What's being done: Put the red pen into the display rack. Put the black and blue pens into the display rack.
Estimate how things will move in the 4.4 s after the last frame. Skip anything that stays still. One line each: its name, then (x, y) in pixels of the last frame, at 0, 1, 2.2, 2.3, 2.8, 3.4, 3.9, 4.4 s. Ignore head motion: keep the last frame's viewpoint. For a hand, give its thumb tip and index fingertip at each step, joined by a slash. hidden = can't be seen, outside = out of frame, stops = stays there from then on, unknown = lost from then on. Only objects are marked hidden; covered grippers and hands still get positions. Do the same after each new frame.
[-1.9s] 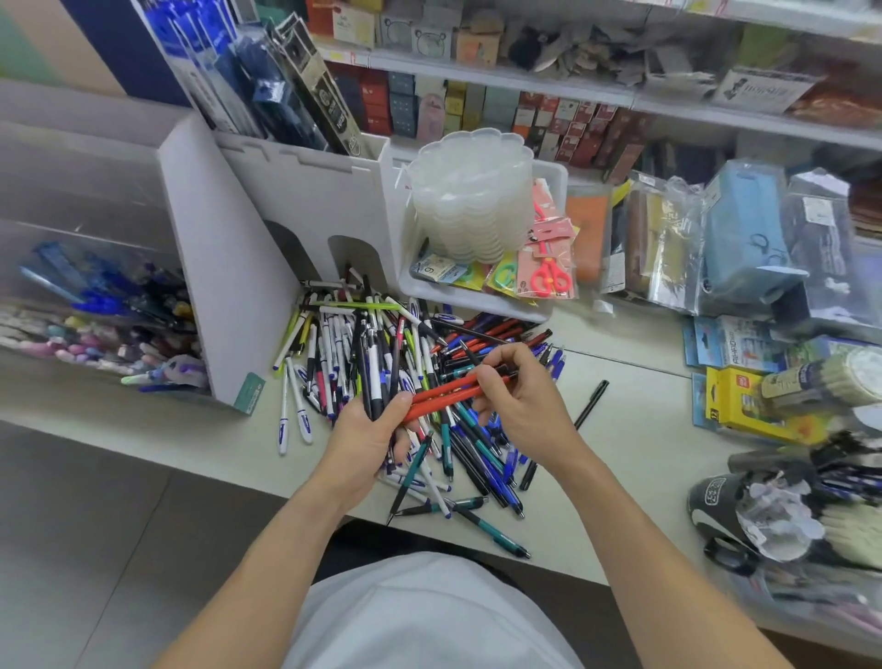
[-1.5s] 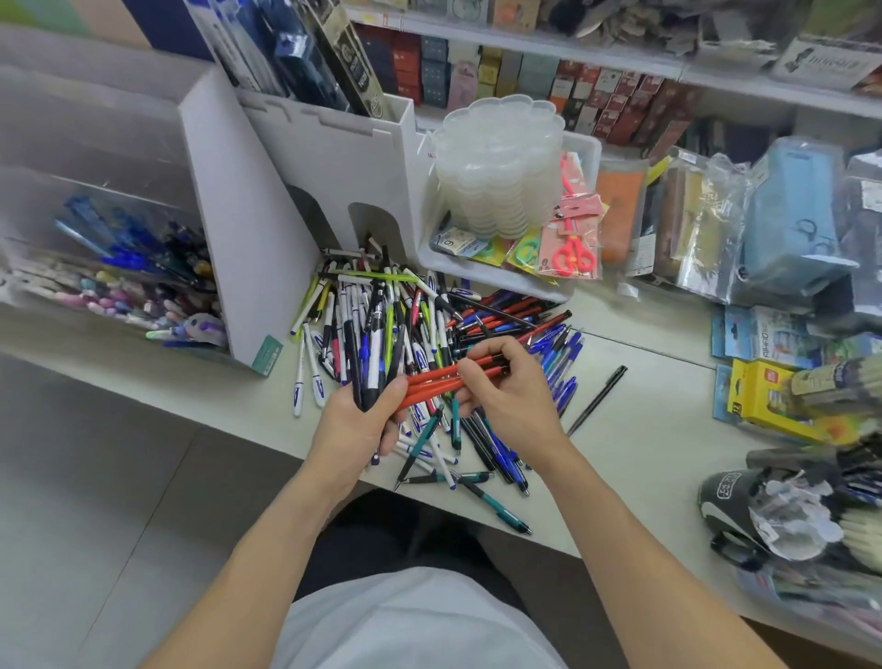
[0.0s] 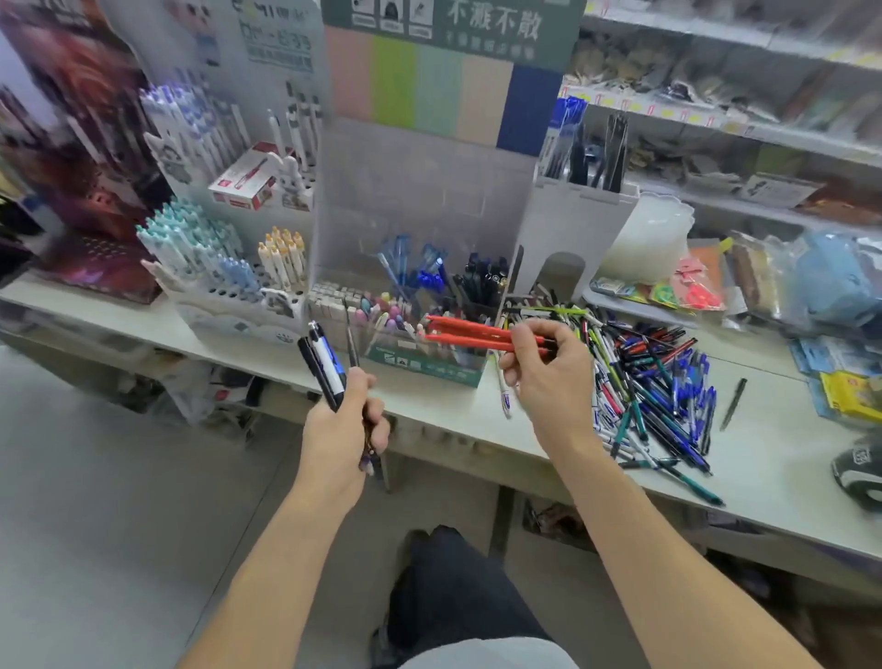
bunch of red pens: (480, 337) (470, 222) (441, 181) stops
pair of slim black pens: (361, 407) (352, 181) (329, 157) (328, 166) (325, 167) (355, 95) (344, 127) (412, 115)
blue pen with black grip: (331, 367) (383, 214) (362, 213) (361, 212) (371, 210) (364, 171) (389, 163) (379, 153)
white pen with black grip: (322, 370) (368, 209) (340, 208) (337, 207) (345, 203) (336, 164) (364, 155) (351, 148)
black pen: (314, 372) (360, 217) (333, 214) (329, 213) (335, 209) (328, 171) (352, 160) (343, 153)
left hand: (362, 371)/(376, 387) (383, 225)/(394, 234) (346, 225)/(360, 241) (346, 225)/(360, 234) (348, 221)/(360, 230) (344, 183)/(349, 200) (372, 175)/(373, 182) (359, 158)/(377, 183)
right hand: (518, 327)/(513, 329) (461, 209)/(484, 200) (387, 204)/(415, 204) (380, 210)/(414, 198) (382, 211)/(401, 214) (408, 189)/(415, 186) (356, 204)/(378, 211) (432, 180)/(436, 178)

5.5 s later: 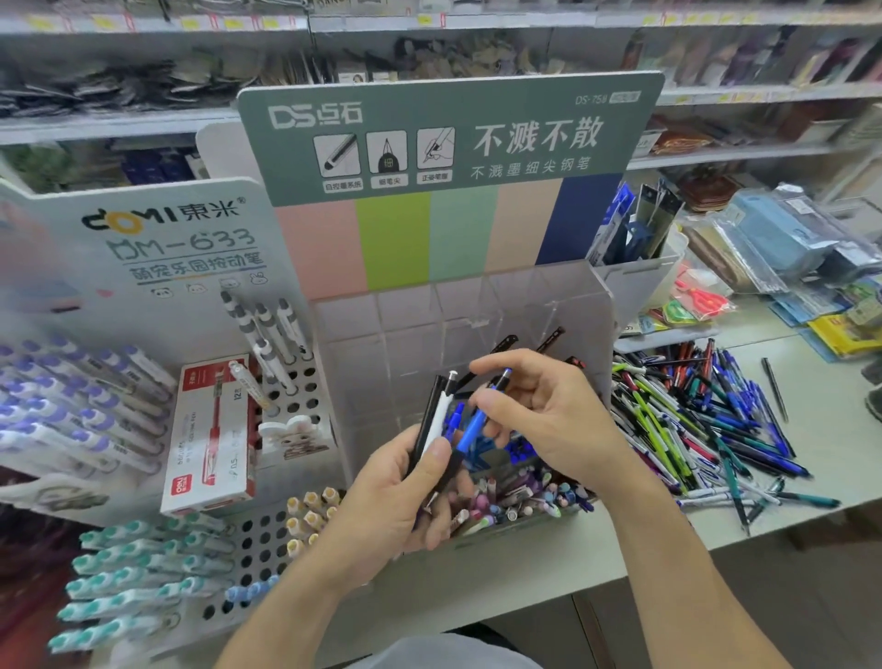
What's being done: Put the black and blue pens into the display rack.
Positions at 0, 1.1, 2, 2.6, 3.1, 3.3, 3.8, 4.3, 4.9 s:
blue pen with black grip: (477, 421) (377, 307) (359, 317) stops
white pen with black grip: (438, 418) (398, 435) (421, 385) (415, 307) stops
black pen: (426, 425) (352, 444) (369, 404) (377, 411) (460, 434) (447, 407) (502, 341) (486, 368) (486, 368)
clear pen with blue cap: (449, 435) (358, 470) (358, 447) (381, 436) (486, 442) (547, 398) (606, 390) (498, 445) (381, 489)
left hand: (449, 443)/(465, 447) (400, 464)/(392, 468) (390, 422)/(404, 436) (399, 439)/(413, 404) (454, 464)/(472, 482) (444, 432)/(472, 425) (502, 362)/(506, 346) (434, 449)/(433, 434) (407, 513)/(396, 495)
right hand: (481, 398)/(473, 369) (387, 274)/(388, 264) (425, 347)/(428, 326) (450, 312)/(449, 301) (486, 417)/(480, 390) (570, 371)/(571, 357) (616, 380)/(623, 369) (508, 435)/(524, 423) (433, 475)/(422, 455)

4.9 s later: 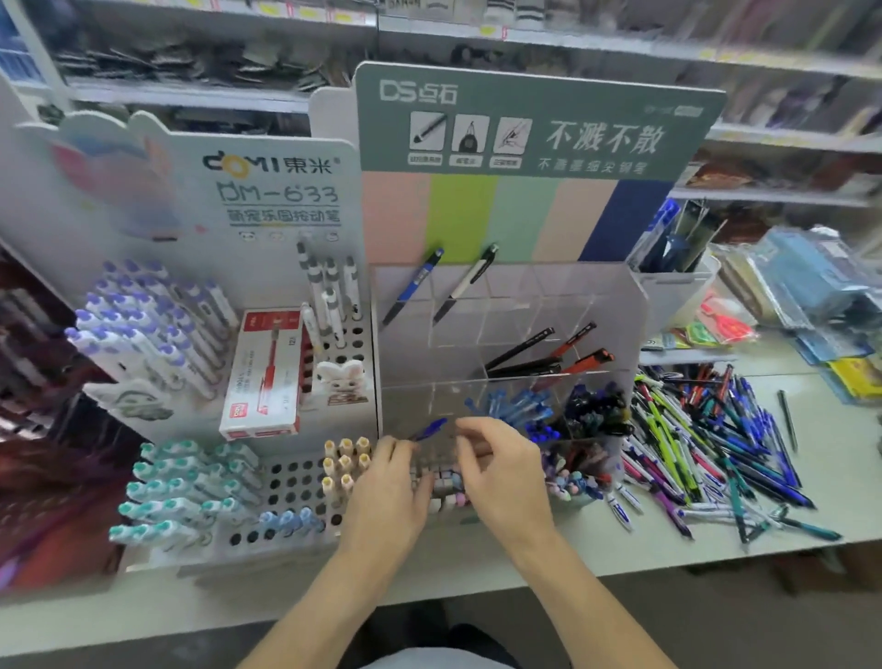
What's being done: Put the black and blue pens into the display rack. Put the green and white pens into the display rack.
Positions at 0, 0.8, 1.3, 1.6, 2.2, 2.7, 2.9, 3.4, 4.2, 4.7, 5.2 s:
yellow and black pen: hidden outside outside outside outside outside (824, 467) (599, 245) (562, 282) hidden hidden
left hand: (430, 473)/(422, 455) outside outside outside outside (655, 613)/(648, 592) (513, 431)/(508, 405) (481, 311)/(476, 306) (749, 400)/(759, 405) (698, 463)/(648, 446) (688, 454)/(649, 441)
right hand: (462, 440)/(453, 420) outside outside outside outside (761, 589)/(805, 580) (800, 420)/(849, 418) (596, 229)/(622, 213) (765, 426)/(768, 416) (745, 522)/(754, 486) (730, 511)/(729, 492)

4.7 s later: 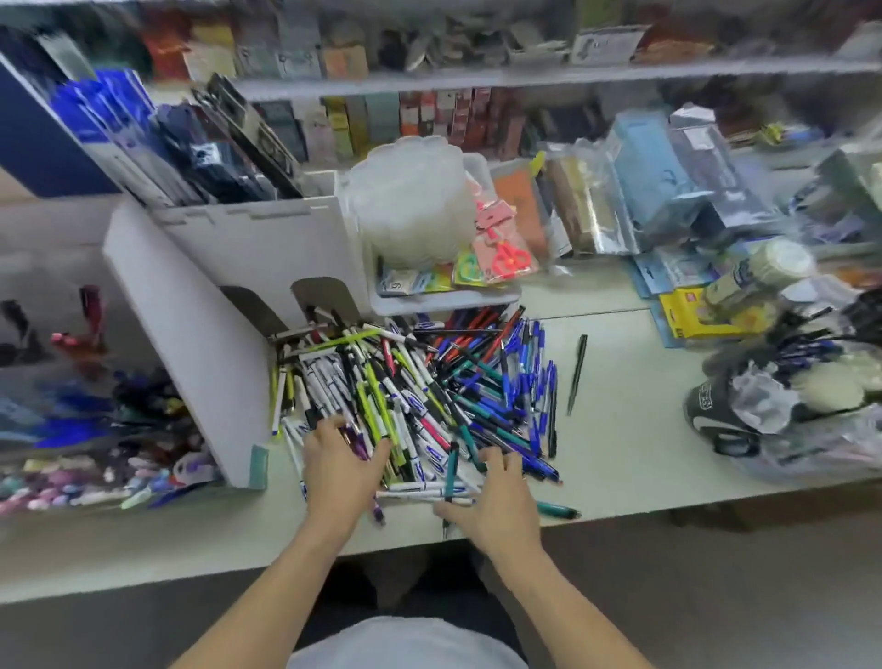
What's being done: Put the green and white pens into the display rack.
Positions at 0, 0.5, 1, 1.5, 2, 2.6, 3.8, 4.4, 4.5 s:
bunch of white and blue pens: (413, 491) (413, 491) (460, 469) (469, 468) (470, 468) (412, 336) (435, 436) (456, 428) (456, 431)
left hand: (387, 437)/(340, 418) (388, 425)/(352, 410) (469, 476)/(463, 441) (457, 472)/(461, 430) (450, 452)/(451, 443) (429, 318)/(435, 338) (448, 404)/(452, 413) (467, 381)/(487, 405) (478, 397)/(486, 405)
right hand: (434, 502)/(477, 454) (445, 484)/(458, 460) (463, 474)/(467, 448) (496, 485)/(484, 438) (494, 451)/(494, 444) (521, 401)/(519, 406) (505, 446)/(504, 429) (464, 376)/(453, 395) (466, 381)/(451, 386)

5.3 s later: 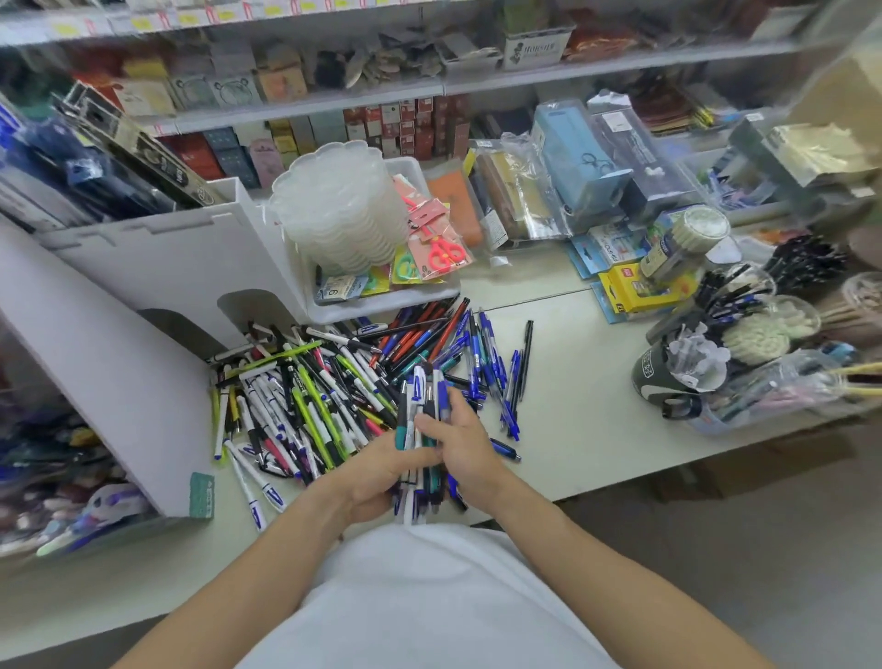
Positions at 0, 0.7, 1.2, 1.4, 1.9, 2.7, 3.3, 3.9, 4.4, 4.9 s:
teal and black pen: hidden hidden (494, 543) (494, 543) (494, 543) (524, 655) outside outside (85, 512) (18, 445)
teal and black pen: hidden hidden hidden hidden hidden hidden hidden outside (0, 558) outside
teal and black pen: (401, 430) (463, 593) outside outside (472, 594) (482, 654) outside outside outside outside
bunch of white and blue pens: (423, 444) (481, 605) outside outside (474, 606) (493, 666) outside outside outside outside
left hand: (447, 456)/(457, 440) (521, 645)/(508, 642) outside outside (490, 614)/(484, 608) outside outside outside/(106, 661) outside outside
right hand: (416, 417)/(413, 392) (476, 525)/(471, 521) outside/(481, 665) (491, 668)/(492, 656) (519, 568)/(520, 564) outside/(515, 662) outside outside (2, 593)/(15, 553) outside

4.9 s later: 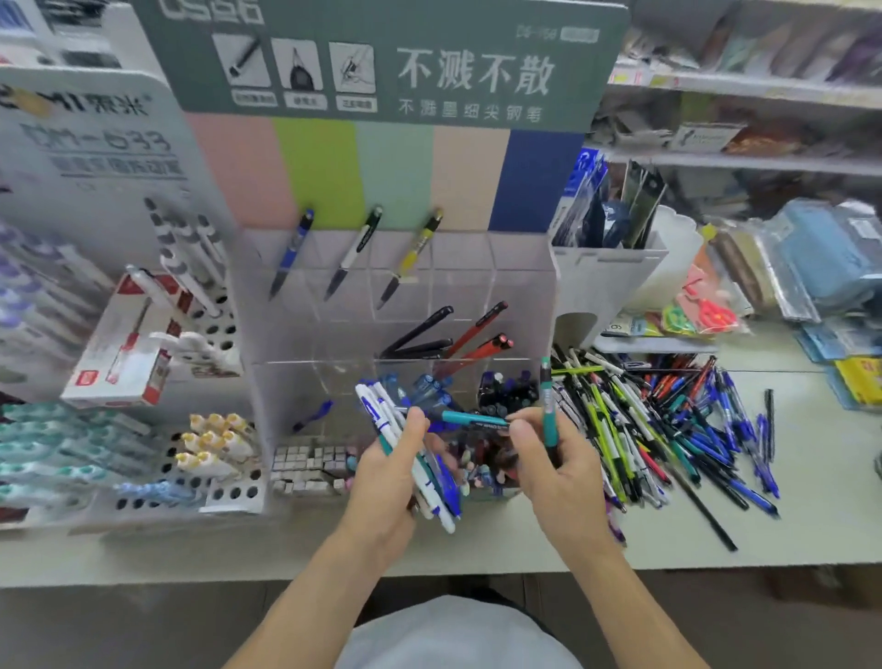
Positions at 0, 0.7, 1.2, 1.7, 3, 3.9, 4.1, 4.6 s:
teal and black pen: (549, 407) (579, 383) (500, 406) (491, 382) (473, 440) (540, 351) (537, 317) (498, 314)
teal and black pen: (475, 419) (525, 451) (520, 498) hidden (461, 455) (519, 360) (507, 335) (469, 317)
teal and black pen: (387, 446) (434, 501) (421, 482) (438, 494) (476, 466) (519, 394) (499, 354) (459, 342)
bunch of white and blue pens: (411, 455) (449, 506) (435, 496) (452, 488) (403, 464) (400, 468) (399, 462) (398, 439)
left hand: (422, 412)/(437, 434) (451, 448)/(492, 484) (470, 466)/(472, 468) (446, 430)/(491, 446) (446, 423)/(438, 450) (427, 418)/(427, 445) (428, 409)/(430, 439) (425, 380)/(426, 411)
right hand: (516, 422)/(508, 430) (561, 389)/(540, 408) (466, 433)/(475, 445) (451, 426)/(466, 419) (463, 462)/(447, 474) (517, 362)/(495, 346) (519, 314)/(504, 302) (449, 317)/(437, 314)

